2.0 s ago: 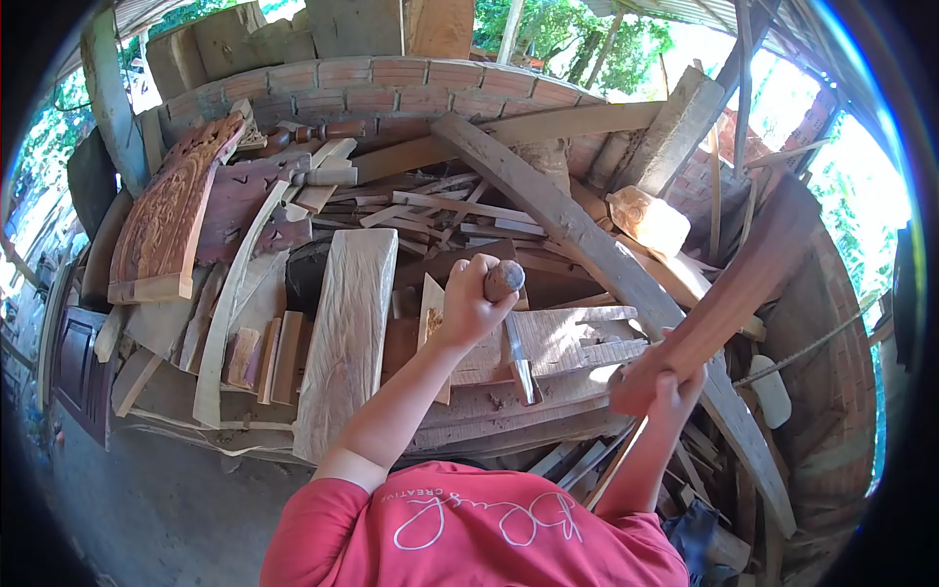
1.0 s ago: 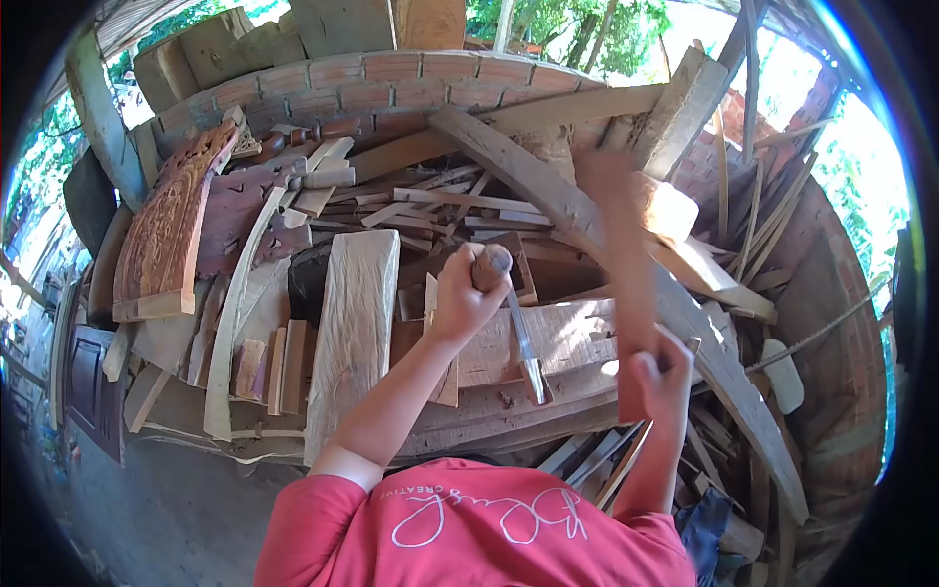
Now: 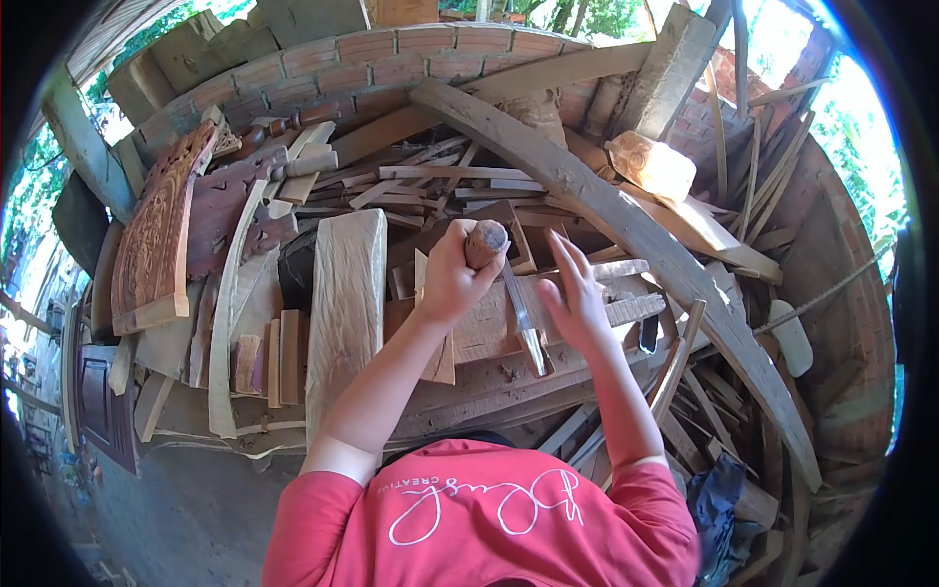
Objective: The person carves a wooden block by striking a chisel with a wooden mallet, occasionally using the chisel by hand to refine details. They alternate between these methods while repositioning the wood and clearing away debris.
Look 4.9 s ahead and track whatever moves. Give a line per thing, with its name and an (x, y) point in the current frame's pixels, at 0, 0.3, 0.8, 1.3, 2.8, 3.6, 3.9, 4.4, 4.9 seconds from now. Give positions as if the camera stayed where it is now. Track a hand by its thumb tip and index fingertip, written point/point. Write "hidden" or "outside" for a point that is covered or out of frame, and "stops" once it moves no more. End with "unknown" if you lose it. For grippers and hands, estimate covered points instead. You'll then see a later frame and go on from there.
wood-handled chisel: (474, 255) (468, 259) (478, 243) (508, 243) (447, 239) (433, 226) (427, 234) (430, 226) (433, 221)
flat reddish wooden mallet: (566, 267) (566, 267) (566, 267) (566, 267) (566, 267) (566, 267) (566, 267) (573, 284) (589, 332)
left hand: (503, 247)/(481, 237) (482, 302)/(458, 246) (465, 320)/(405, 278) (457, 317)/(406, 280) (457, 316)/(402, 280) (487, 220)/(430, 161) (451, 211)/(436, 217) (465, 213)/(442, 209) (469, 213)/(443, 204)
right hand: (536, 283)/(556, 236) (467, 261)/(475, 226) (499, 201)/(486, 209) (535, 197)/(536, 213) (431, 200)/(442, 209) (415, 247)/(420, 222) (529, 278)/(557, 242) (565, 330)/(599, 303) (585, 372)/(594, 359)

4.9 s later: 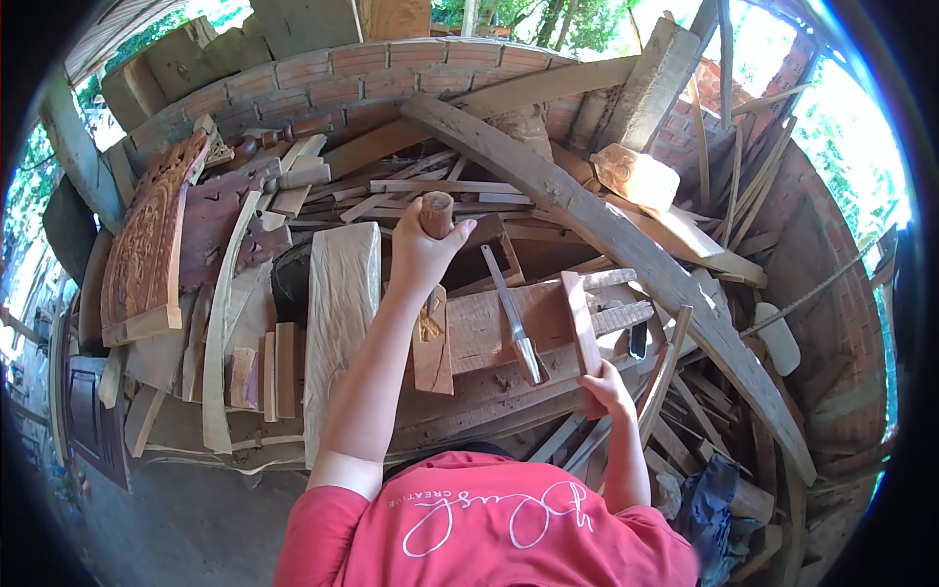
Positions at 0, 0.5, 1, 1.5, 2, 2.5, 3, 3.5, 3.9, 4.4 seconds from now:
wood-handled chisel: (434, 233) (479, 258) (476, 265) (475, 268) (465, 267) (453, 261) stops
flat reddish wooden mallet: (584, 339) (620, 241) (553, 290) (706, 253) (607, 263) (552, 263) (667, 203) (513, 263) (508, 288) (630, 218)
left hand: (470, 226)/(444, 217) (513, 252)/(488, 244) (505, 258)/(484, 251) (509, 263)/(488, 258) (501, 257)/(479, 252) (486, 259)/(466, 253) (488, 264)/(471, 256) (490, 264)/(473, 253) (487, 269)/(471, 258) (487, 261)/(468, 256)
right hand: (579, 378)/(587, 366) (612, 318)/(619, 278) (606, 363)/(612, 307) (641, 352)/(655, 287) (606, 365)/(610, 311) (600, 351)/(607, 293) (646, 338)/(655, 265) (592, 345)/(599, 270) (585, 356)/(575, 277) (630, 329)/(641, 264)

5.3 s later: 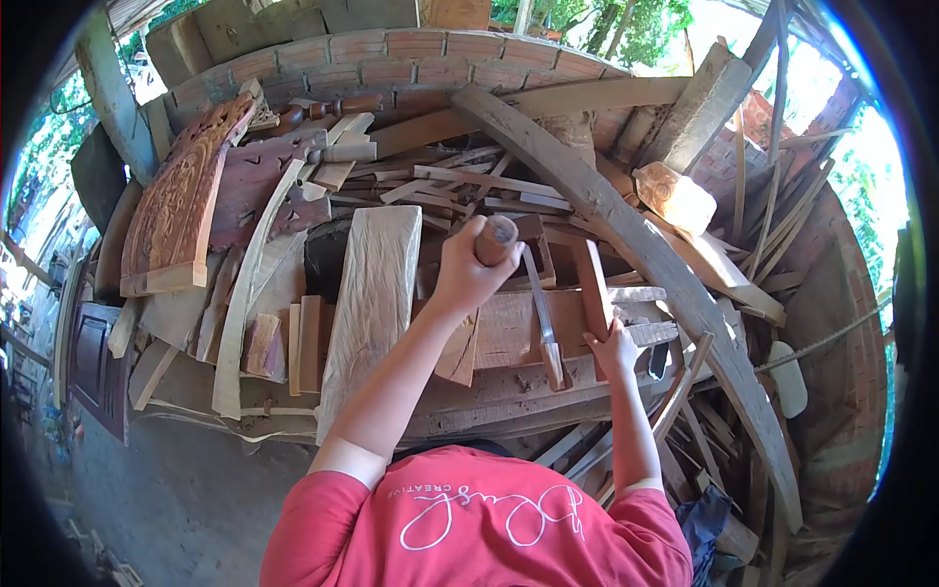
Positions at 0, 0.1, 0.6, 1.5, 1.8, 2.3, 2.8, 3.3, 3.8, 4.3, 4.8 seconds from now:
wood-handled chisel: (487, 255) (466, 249) (434, 257) (465, 237) (464, 236) (460, 237) (460, 227) (475, 223) (480, 235) (486, 234) (492, 241)
flat reddish wooden mallet: (596, 301) (596, 298) (605, 302) (606, 303) (605, 302) (606, 303) (606, 303) (616, 288) (593, 213) (695, 186) (571, 238)
left hand: (520, 250)/(502, 240) (499, 237)/(481, 229) (446, 222)/(431, 232) (487, 213)/(474, 217) (486, 211)/(473, 215) (477, 207)/(465, 208) (483, 199)/(471, 203) (503, 216)/(489, 209) (507, 227)/(499, 214) (515, 227)/(501, 223) (519, 232)/(507, 226)
right hand: (588, 336)/(612, 322) (591, 328)/(617, 314) (590, 333)/(618, 314) (593, 332)/(620, 314) (594, 332)/(619, 314) (595, 333)/(620, 315) (594, 333)/(620, 315) (613, 324)/(626, 307) (637, 302)/(648, 240) (657, 268)/(689, 215) (637, 305)/(629, 238)

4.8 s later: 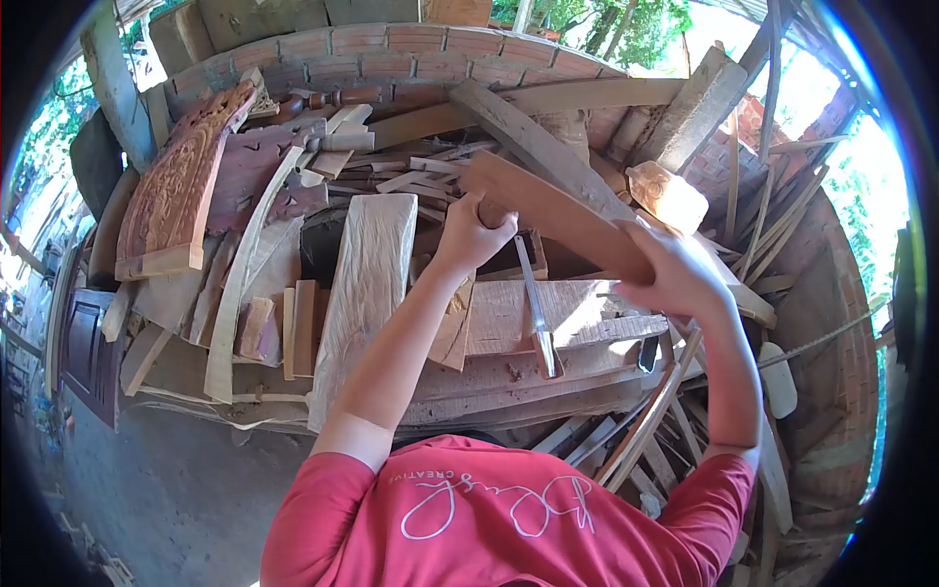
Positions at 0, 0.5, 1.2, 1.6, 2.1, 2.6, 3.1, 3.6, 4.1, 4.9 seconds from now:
wood-handled chisel: (487, 225) (491, 223) (488, 218) (489, 220) (489, 222) (487, 215) (487, 208) (450, 214) (425, 216) (450, 208)
flat reddish wooden mallet: (565, 220) (620, 172) (597, 193) (683, 180) (645, 209) (581, 276) (594, 290) stops
small angled wooden block with carved slot: (453, 314) (453, 314) (453, 314) (453, 314) (453, 314) (453, 314) (453, 314) (450, 291) stops
left hand: (514, 216)/(502, 211) (518, 217)/(503, 210) (515, 213)/(499, 208) (515, 215)/(503, 206) (515, 217)/(504, 208) (512, 209)/(502, 198) (511, 205)/(499, 198) (463, 179)/(453, 188) (423, 165)/(413, 175) (456, 168)/(446, 173)
right hand: (628, 287)/(620, 222) (656, 257)/(667, 198) (646, 279)/(654, 210) (659, 262)/(685, 206) (635, 268)/(662, 225) (587, 311)/(603, 302) (477, 312)/(521, 271) (427, 337)/(466, 297) (427, 337)/(458, 293) (426, 336)/(458, 294)

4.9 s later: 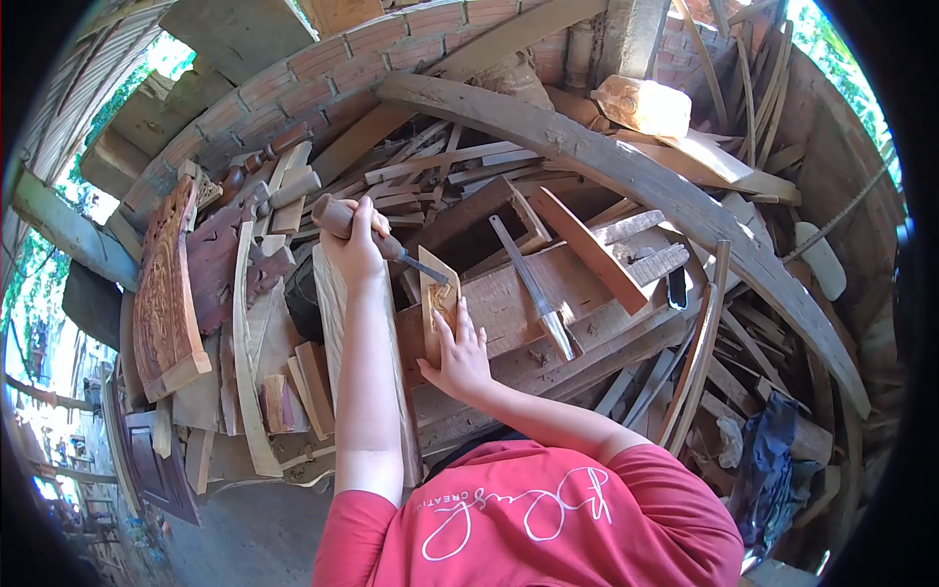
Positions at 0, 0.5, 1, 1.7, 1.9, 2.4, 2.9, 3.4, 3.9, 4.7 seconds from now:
wood-handled chisel: (379, 242) (380, 236) (381, 234) (373, 235) (376, 235) (395, 220) (422, 211) (413, 214) (423, 214) (430, 214)
small angled wooden block with carved slot: (440, 302) (440, 302) (439, 302) (437, 304) (437, 307) (436, 314) (440, 312) (437, 312) (437, 335) (437, 335)
left hand: (366, 199)/(358, 208) (372, 193)/(369, 206) (374, 189)/(369, 202) (364, 187)/(358, 201) (367, 188)/(360, 201) (407, 180)/(397, 194) (443, 179)/(425, 194) (435, 184)/(418, 193) (441, 185)/(423, 202) (448, 192)/(429, 203)

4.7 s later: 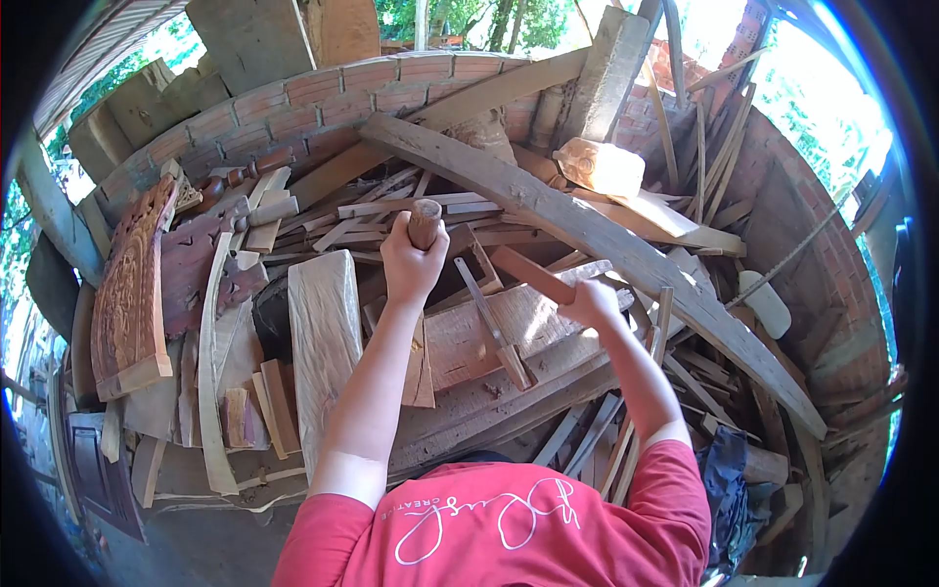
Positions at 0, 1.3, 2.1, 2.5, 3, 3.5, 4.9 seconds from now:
wood-handled chisel: (421, 242) (417, 251) (406, 259) (408, 250) (413, 250) (418, 250) (419, 262)
flat reddish wooden mallet: (550, 286) (532, 126) (492, 237) (504, 216) (549, 161) (539, 157) (548, 281)
right hand: (560, 312)/(577, 296) (544, 246)/(549, 183) (563, 283)/(555, 219) (570, 281)/(565, 217) (582, 264)/(584, 206) (585, 243)/(584, 177) (552, 313)/(569, 295)

